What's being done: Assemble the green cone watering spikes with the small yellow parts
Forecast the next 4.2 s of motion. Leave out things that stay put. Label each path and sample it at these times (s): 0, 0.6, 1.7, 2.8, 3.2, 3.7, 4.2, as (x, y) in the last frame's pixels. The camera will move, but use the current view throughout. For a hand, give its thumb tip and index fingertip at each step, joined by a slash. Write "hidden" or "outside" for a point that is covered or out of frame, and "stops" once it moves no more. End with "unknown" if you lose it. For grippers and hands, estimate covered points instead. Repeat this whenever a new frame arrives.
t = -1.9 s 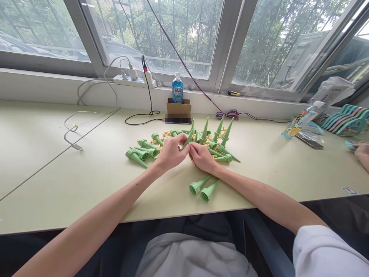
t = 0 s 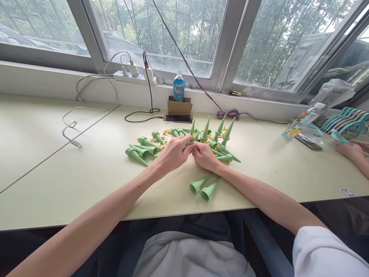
green cone watering spike: (191, 142) (188, 134) (190, 135) (189, 136) (189, 136) (187, 140) (187, 143)
left hand: (191, 145)/(191, 148) (191, 140)/(188, 141) (190, 140)/(190, 139) (190, 141)/(189, 141) (192, 139)/(185, 147) (192, 144)/(188, 148) (192, 145)/(186, 150)

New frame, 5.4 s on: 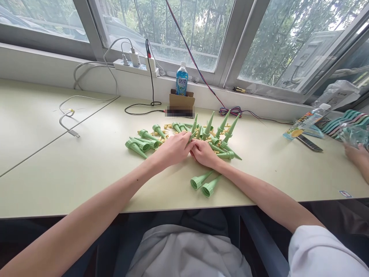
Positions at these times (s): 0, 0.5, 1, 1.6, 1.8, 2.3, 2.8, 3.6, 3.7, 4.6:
green cone watering spike: (191, 137) (191, 137) (193, 137) (194, 135) (195, 135) (195, 135) (195, 142) (194, 145) (192, 145) (190, 144)
left hand: (195, 141)/(189, 147) (195, 142)/(189, 146) (195, 142)/(190, 147) (193, 139)/(191, 146) (195, 139)/(193, 146) (195, 138)/(197, 132) (201, 131)/(195, 137) (201, 134)/(199, 131) (199, 132)/(197, 130) (196, 134)/(194, 134)
right hand: (192, 145)/(194, 153) (192, 145)/(194, 153) (192, 145)/(194, 153) (193, 140)/(195, 149) (193, 139)/(195, 149) (199, 130)/(200, 142) (198, 133)/(199, 145) (200, 131)/(199, 144) (199, 131)/(199, 144) (197, 134)/(199, 147)

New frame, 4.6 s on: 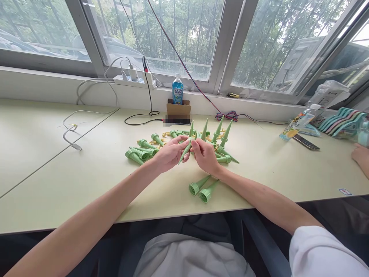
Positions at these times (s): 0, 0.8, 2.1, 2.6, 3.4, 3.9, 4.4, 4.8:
green cone watering spike: (186, 151) (185, 149) (184, 152) (183, 159) stops
left hand: (192, 141)/(190, 140) (190, 140)/(189, 142) (194, 140)/(191, 140) (187, 153)/(185, 153) (173, 145)/(170, 141) (174, 145)/(173, 144) (171, 151)/(173, 155) (171, 154)/(174, 156)
right hand: (193, 141)/(196, 153) (192, 141)/(194, 152) (196, 137)/(197, 142) (194, 138)/(194, 142) (192, 142)/(192, 145) (185, 150)/(184, 150) (184, 153)/(182, 152) (184, 152)/(182, 152)

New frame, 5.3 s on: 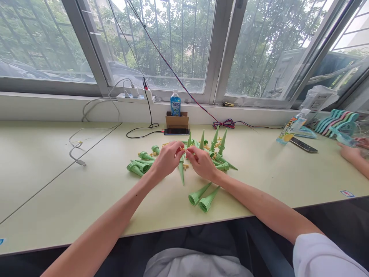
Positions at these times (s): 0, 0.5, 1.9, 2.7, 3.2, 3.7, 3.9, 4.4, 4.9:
left hand: (183, 149)/(184, 151) (186, 155)/(189, 154) (185, 162)/(184, 163) (184, 155)/(184, 155) (184, 156)/(184, 156) (185, 159)/(185, 162) (185, 157)/(185, 158) stops

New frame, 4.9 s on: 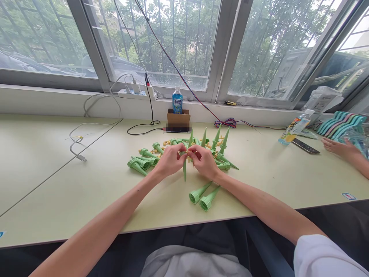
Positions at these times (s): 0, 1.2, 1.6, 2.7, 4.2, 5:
green cone watering spike: (184, 165) (184, 162) (184, 162) (184, 163) (176, 161) (177, 161)
left hand: (188, 154)/(186, 155) (187, 150)/(185, 151) (187, 151)/(185, 151) (187, 151)/(186, 152) (187, 150)/(185, 150) (188, 147)/(185, 148)

